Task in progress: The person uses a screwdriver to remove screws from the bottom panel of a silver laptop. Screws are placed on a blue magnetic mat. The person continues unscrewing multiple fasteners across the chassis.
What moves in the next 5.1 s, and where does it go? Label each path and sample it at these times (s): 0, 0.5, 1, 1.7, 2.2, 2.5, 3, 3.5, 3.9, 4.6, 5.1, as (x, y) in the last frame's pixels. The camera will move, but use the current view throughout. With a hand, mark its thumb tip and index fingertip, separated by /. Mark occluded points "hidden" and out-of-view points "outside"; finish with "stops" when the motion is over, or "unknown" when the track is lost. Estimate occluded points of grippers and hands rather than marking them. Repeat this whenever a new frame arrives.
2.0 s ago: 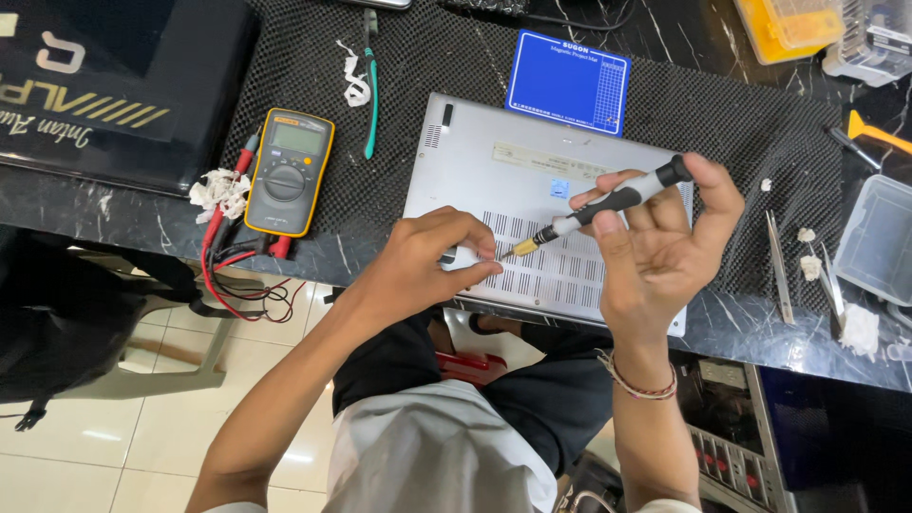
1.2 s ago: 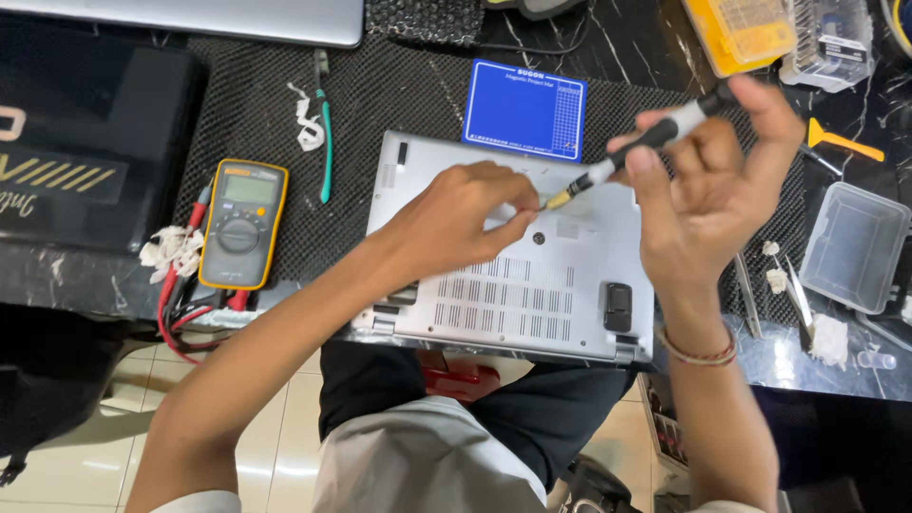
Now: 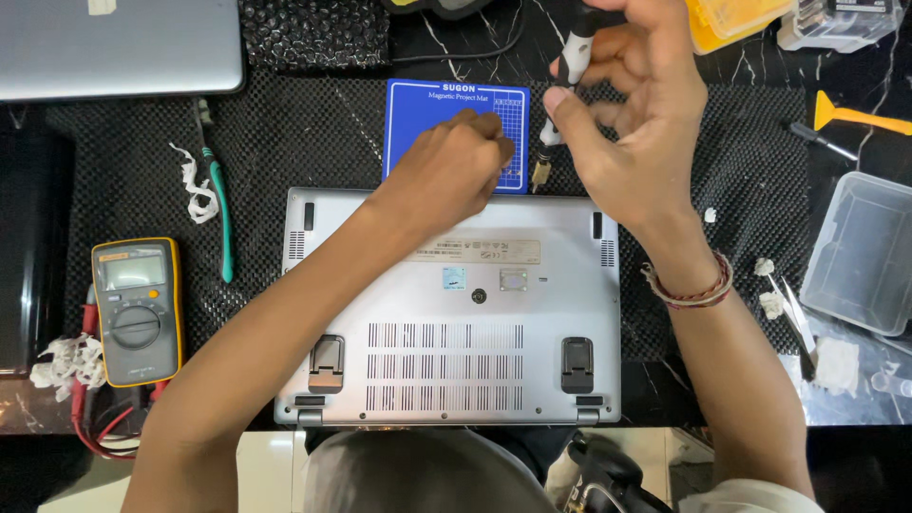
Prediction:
black and gray precision screwdriver: (563, 91) (555, 95) (569, 160) (591, 252) (419, 352) (269, 417) (231, 425) (216, 458) (221, 456) (178, 496) (192, 481)
left hand: (481, 162)/(483, 166) (508, 129)/(517, 133) (463, 217)/(479, 212) (489, 310)/(501, 288) (318, 343)/(353, 327) (208, 402)/(283, 368) (246, 411)/(277, 388) (268, 431)/(269, 403) (264, 433)/(268, 406) (307, 437)/(249, 411) (289, 471)/(239, 405)
right hand: (554, 88)/(598, 9) (543, 94)/(579, 17) (571, 141)/(614, 66) (608, 234)/(690, 221) (424, 346)/(489, 327) (276, 416)/(301, 380) (248, 418)/(249, 406) (244, 450)/(210, 461) (247, 452)/(224, 458) (206, 502)/(169, 506) (229, 465)/(182, 491)

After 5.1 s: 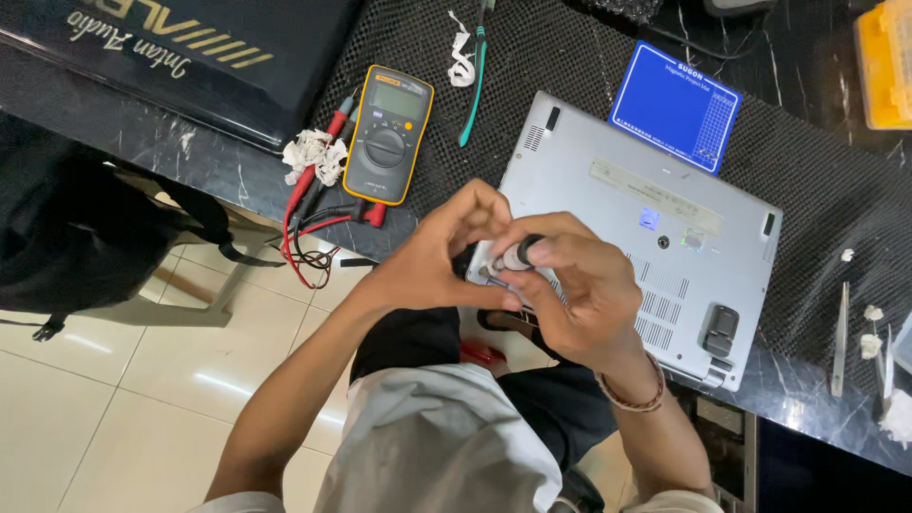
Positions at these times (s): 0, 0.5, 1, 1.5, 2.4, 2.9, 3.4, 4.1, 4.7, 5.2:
black and gray precision screwdriver: (507, 261) (511, 255) (522, 250) (511, 249) (684, 210) (835, 188) (828, 139) (813, 138) stops
tiny metal screw: hidden hidden hidden hidden (561, 246) (677, 214) hidden hidden hidden hidden
left hand: (517, 307)/(501, 234) (507, 288)/(517, 241) (501, 275)/(503, 228) (518, 287)/(492, 220) (553, 253)/(552, 243) (665, 206)/(664, 214) (683, 141)/(676, 147) (694, 140)/(691, 138) (693, 144)/(687, 144) (695, 142)/(694, 148)
right hand: (518, 267)/(536, 254) (523, 267)/(541, 241) (524, 261)/(563, 216) (504, 269)/(543, 221) (716, 208)/(809, 178) (869, 187)/outside (827, 106)/(890, 44) (802, 114)/(850, 50) (805, 114)/(854, 49) (808, 112)/(857, 48)

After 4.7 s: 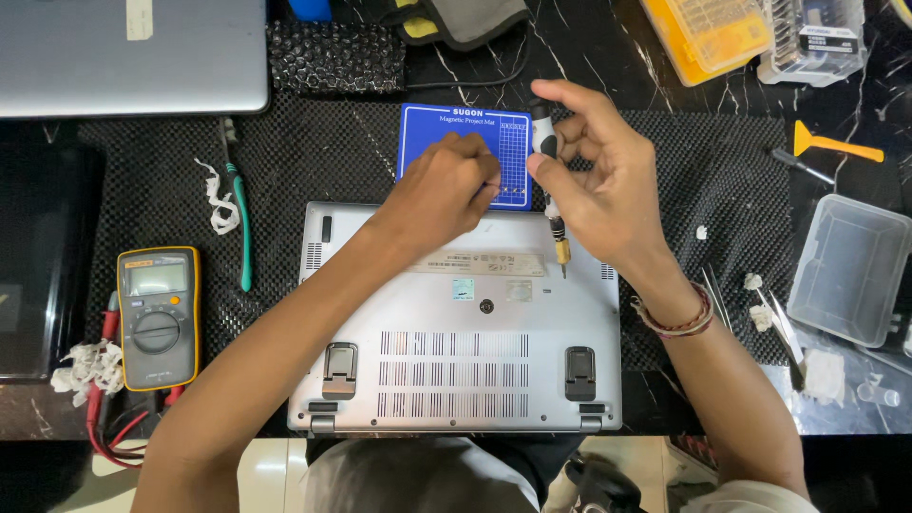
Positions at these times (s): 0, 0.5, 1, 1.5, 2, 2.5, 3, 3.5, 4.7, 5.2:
black and gray precision screwdriver: (550, 181) (551, 181) (551, 181) (551, 182) (551, 182) (551, 183) (551, 183) (548, 184) (559, 258) (544, 277)
left hand: (491, 187)/(484, 189) (489, 186)/(489, 193) (472, 187)/(493, 183) (481, 182)/(500, 182) (485, 185)/(497, 180) (487, 187)/(498, 186) (502, 186)/(504, 185) (507, 188)/(508, 185) (483, 282)/(492, 257) (452, 242)/(498, 248)
right hand: (532, 158)/(537, 87) (532, 157)/(537, 87) (533, 157)/(537, 89) (533, 157)/(537, 86) (532, 157)/(536, 88) (531, 156)/(535, 88) (531, 156)/(536, 89) (531, 157)/(535, 90) (575, 260)/(622, 233) (562, 254)/(612, 205)

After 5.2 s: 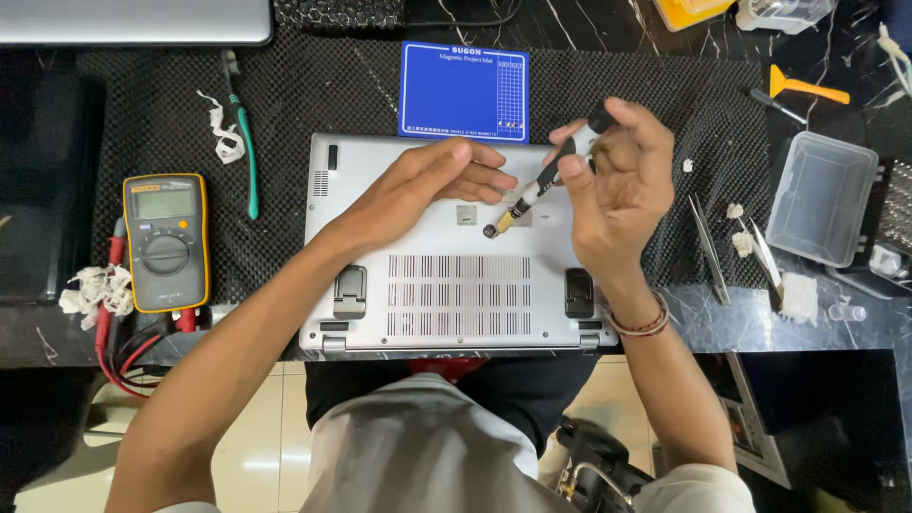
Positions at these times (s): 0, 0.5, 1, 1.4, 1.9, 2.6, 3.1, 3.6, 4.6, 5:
black and gray precision screwdriver: (550, 174) (541, 182) (523, 200) (514, 198) (514, 205) (517, 208) (514, 203) (514, 201) (555, 179) (588, 155)
tiny metal screw: (489, 231) (489, 231) hidden hidden hidden hidden hidden hidden hidden (500, 204)
left hand: (462, 145)/(502, 163) (458, 142)/(501, 168) (458, 144)/(504, 158) (486, 222)/(517, 183) (510, 242)/(512, 186) (526, 245)/(502, 174) (514, 257)/(507, 187) (503, 241)/(507, 181) (490, 236)/(495, 171) (496, 237)/(483, 192)
right hand: (567, 148)/(613, 95) (558, 167)/(598, 125) (515, 211)/(555, 168) (526, 209)/(545, 168) (528, 217)/(536, 195) (514, 226)/(544, 195) (527, 213)/(543, 183) (517, 223)/(537, 180) (569, 187)/(617, 130) (603, 156)/(679, 99)

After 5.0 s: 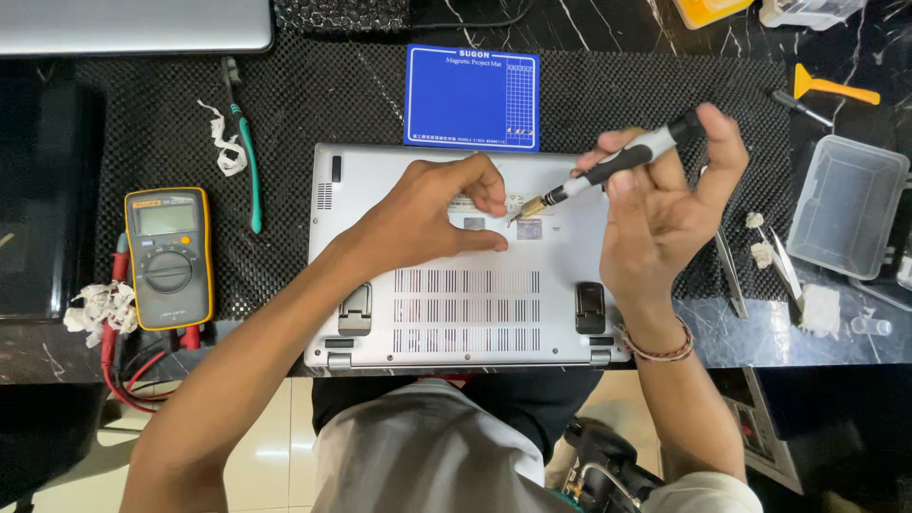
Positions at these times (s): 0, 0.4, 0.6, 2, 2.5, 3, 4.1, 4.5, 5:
black and gray precision screwdriver: (603, 171) (607, 156) (617, 137) (647, 101) (652, 107) (720, 170) (713, 217) stops
tiny metal screw: (510, 221) (512, 207) (519, 192) hidden hidden (534, 121) stops
left hand: (506, 252)/(492, 207) (507, 214)/(510, 207) (511, 194)/(515, 193) (483, 121)/(521, 119) (491, 119)/(506, 127) (664, 183)/(679, 184) (660, 240)/(681, 207) (674, 255)/(682, 210) (696, 254)/(701, 198)
right hand: (619, 173)/(702, 114) (626, 154)/(706, 99) (637, 135)/(721, 79) (657, 106)/(737, 54) (666, 108)/(741, 55) (731, 160)/(786, 113) (694, 218)/(757, 192) (737, 230)/(757, 210) (733, 222)/(740, 211)

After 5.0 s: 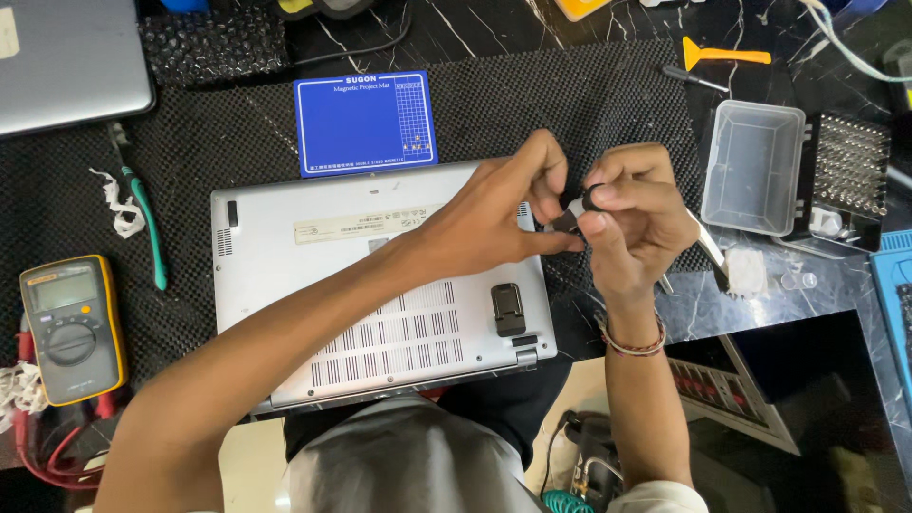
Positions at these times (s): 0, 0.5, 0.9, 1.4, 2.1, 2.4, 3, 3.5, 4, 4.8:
black and gray precision screwdriver: (571, 215) (573, 216) (573, 218) (573, 214) (568, 211) (566, 214) (563, 194) (603, 169) (556, 122) (513, 83)
tiny metal screw: hidden hidden hidden hidden hidden hidden (535, 246) (508, 225) (451, 162) hidden
left hand: (574, 245)/(560, 191) (576, 265)/(576, 190) (572, 262)/(578, 191) (559, 244)/(558, 190) (558, 239)/(565, 174) (576, 268)/(568, 188) (515, 234)/(513, 148) (504, 254)/(502, 220) (446, 167)/(453, 169) (423, 129)/(428, 129)
right hand: (588, 210)/(598, 197) (593, 217)/(600, 202) (591, 218)/(599, 203) (562, 225)/(591, 199) (575, 224)/(598, 182) (578, 230)/(599, 185) (580, 192)/(590, 144) (646, 159)/(699, 117) (594, 101)/(647, 57) (542, 66)/(586, 22)

